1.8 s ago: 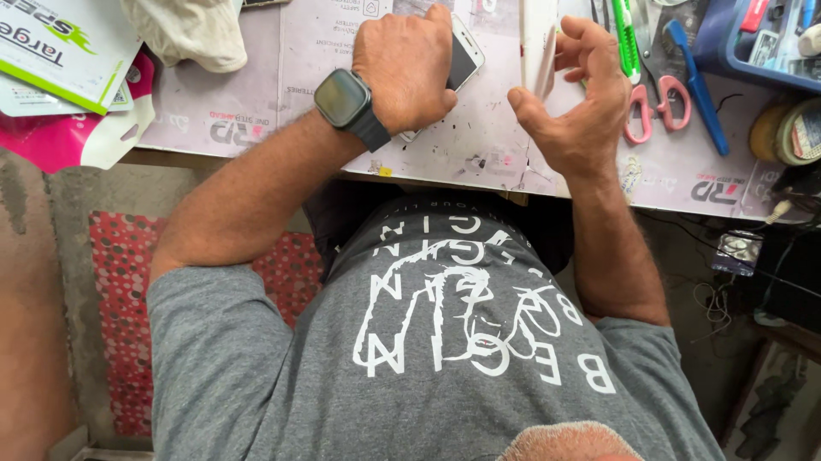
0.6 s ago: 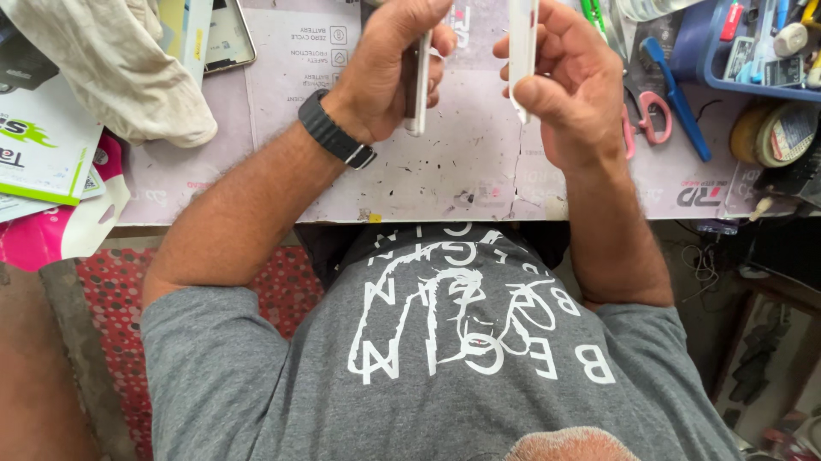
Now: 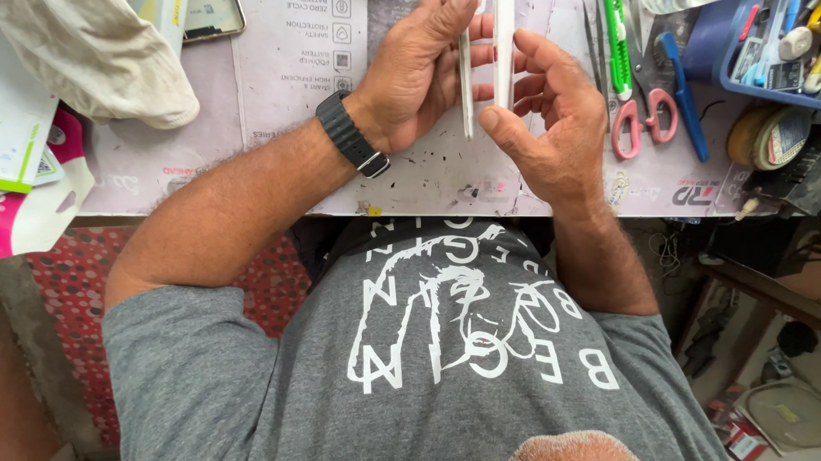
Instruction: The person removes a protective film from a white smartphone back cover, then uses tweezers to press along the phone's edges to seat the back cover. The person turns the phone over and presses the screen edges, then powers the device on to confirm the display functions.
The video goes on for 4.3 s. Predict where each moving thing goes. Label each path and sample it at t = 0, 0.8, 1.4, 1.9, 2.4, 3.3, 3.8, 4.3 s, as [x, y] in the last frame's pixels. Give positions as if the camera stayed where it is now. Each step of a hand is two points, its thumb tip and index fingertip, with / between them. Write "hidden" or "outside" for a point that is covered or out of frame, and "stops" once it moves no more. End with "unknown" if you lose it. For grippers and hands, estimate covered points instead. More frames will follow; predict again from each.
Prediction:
white smartphone: [464, 61] [483, 59] [481, 62] [482, 69] [504, 58] [522, 93] stops
white phone back cover: [504, 49] [502, 56] [499, 59] [499, 66] [515, 57] [525, 88] stops
left hand: outside/[489, 11] [482, 46]/outside [490, 52]/outside [491, 58]/[502, 4] [492, 55]/[496, 33] [476, 83]/[485, 66] stops
right hand: [485, 114]/[521, 40] [497, 111]/[512, 39] [496, 116]/[496, 49] [496, 121]/[495, 48] [496, 91]/[517, 69] [538, 111]/[555, 92] stops

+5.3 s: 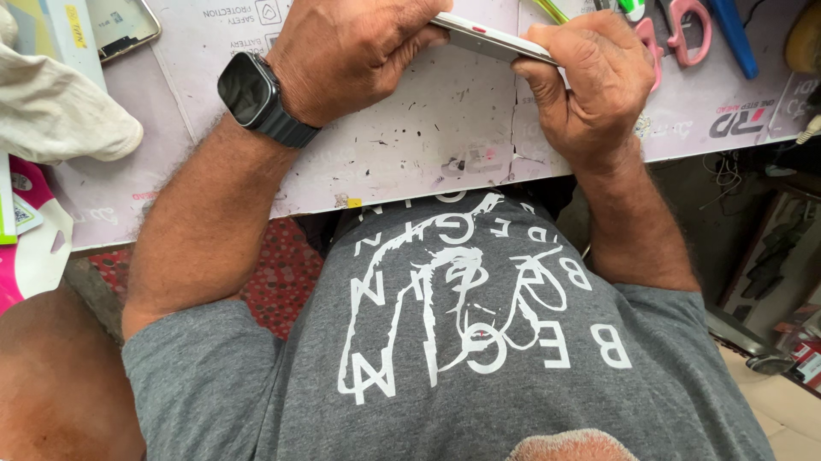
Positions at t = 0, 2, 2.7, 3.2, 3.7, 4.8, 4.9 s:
white smartphone: [486, 42] [440, 77] [458, 62] [474, 63] [469, 42] [461, 69] [462, 67]
white phone back cover: [490, 33] [441, 59] [460, 52] [472, 50] outside [460, 60] [461, 58]
left hand: [431, 39]/[441, 10] [402, 74]/[394, 47] [411, 65]/[410, 49] [449, 68]/[440, 41] [419, 43]/[421, 16] [420, 73]/[418, 45] [416, 72]/[417, 45]
right hand: [513, 69]/[532, 36] [488, 81]/[497, 54] [495, 66]/[505, 47] [484, 79]/[495, 42] [482, 99]/[536, 41] [486, 81]/[496, 55] [486, 78]/[497, 55]

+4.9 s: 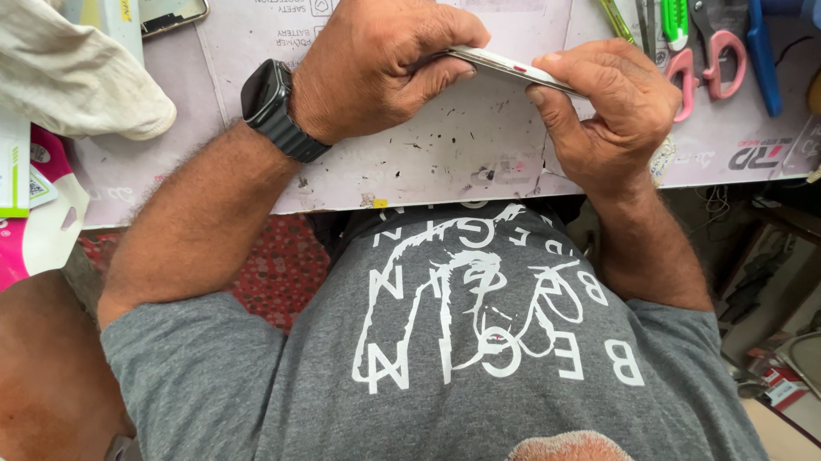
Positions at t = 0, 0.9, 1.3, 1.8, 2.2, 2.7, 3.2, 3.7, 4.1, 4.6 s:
white smartphone: [509, 72] [482, 63] [481, 66] [480, 62] [485, 65] [493, 51] [518, 65] [506, 67] [472, 62] [405, 47]
white phone back cover: [509, 63] [485, 53] [485, 56] [483, 53] [486, 58] [494, 42] [523, 53] [517, 44] hidden hidden
left hand: [462, 72]/[469, 45] [463, 67]/[469, 45] [462, 70]/[468, 52] [465, 66]/[472, 47] [460, 66]/[467, 57] [472, 51]/[475, 41] [469, 42]/[478, 33] [469, 39]/[478, 31] outside outside
right hand: [530, 85]/[545, 64] [499, 76]/[506, 59] [502, 73]/[503, 59] [494, 67]/[502, 58] [494, 70]/[499, 59] [503, 63]/[518, 43] [546, 79]/[563, 56] [544, 84]/[558, 57] [531, 82]/[518, 51] [456, 109]/[478, 35]

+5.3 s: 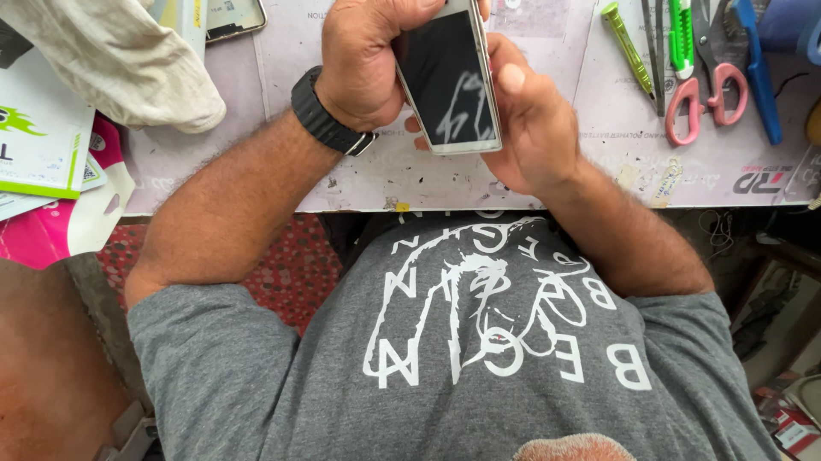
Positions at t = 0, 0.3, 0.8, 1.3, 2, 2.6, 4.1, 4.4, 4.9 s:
left hand: outside [430, 1]/[474, 21] [444, 15]/[477, 20] [442, 12]/[477, 22] [443, 7]/[477, 25] [438, 10]/[475, 24] [400, 2]/[465, 9] [409, 38]/[475, 28] [411, 31]/[472, 22]
right hand: [511, 74]/[454, 49] [504, 67]/[428, 59] [495, 76]/[428, 56] [498, 76]/[418, 50] [496, 68]/[425, 65] [499, 66]/[420, 82] [470, 139]/[441, 69] [450, 159]/[434, 80] [443, 164]/[432, 95]

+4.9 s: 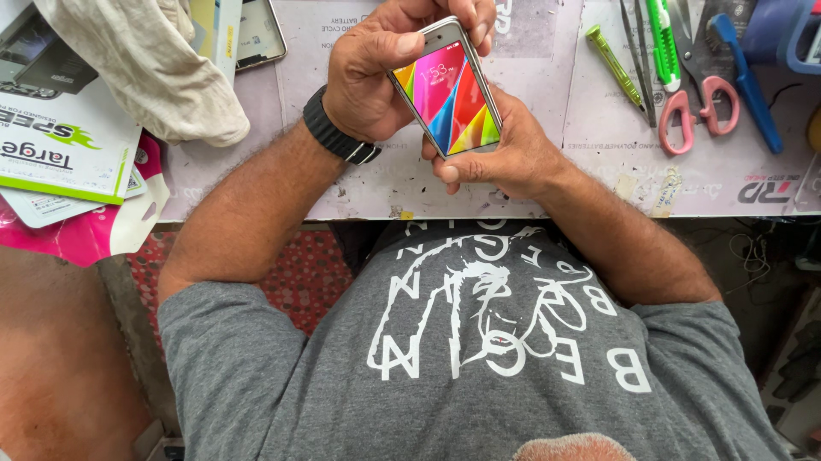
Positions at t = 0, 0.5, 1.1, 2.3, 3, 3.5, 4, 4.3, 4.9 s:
left hand: [407, 50]/[460, 42] [411, 46]/[460, 36] [418, 41]/[456, 37] [410, 59]/[462, 49] [412, 67]/[468, 40] [404, 70]/[472, 58] [411, 57]/[465, 46] [424, 58]/[468, 63] [434, 58]/[468, 63]
right hand: [443, 170]/[433, 110] [445, 174]/[431, 116] [443, 174]/[429, 109] [440, 177]/[431, 123] [438, 180]/[432, 127] [440, 180]/[434, 135] [486, 122]/[428, 108] [495, 85]/[426, 106] [496, 88]/[426, 105]

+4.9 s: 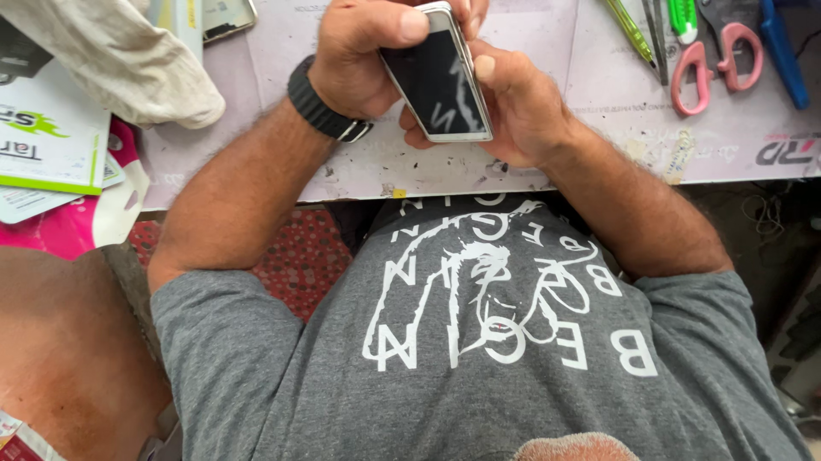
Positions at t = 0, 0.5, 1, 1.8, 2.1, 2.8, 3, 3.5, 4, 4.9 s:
left hand: [412, 27]/[452, 31] [399, 18]/[449, 22] [404, 31]/[453, 34] [426, 52]/[459, 56] [419, 46]/[455, 49] [387, 46]/[464, 13] [397, 50]/[474, 22] [417, 44]/[466, 40] [416, 41]/[465, 40] [393, 66]/[474, 45]
right hand: [485, 59]/[412, 80] [488, 53]/[409, 74] [485, 69]/[411, 65] [481, 88]/[416, 74] [489, 79]/[411, 73] [432, 156]/[417, 80] [430, 160]/[419, 90] [428, 156]/[417, 81] [442, 141]/[416, 81] [434, 150]/[412, 84]

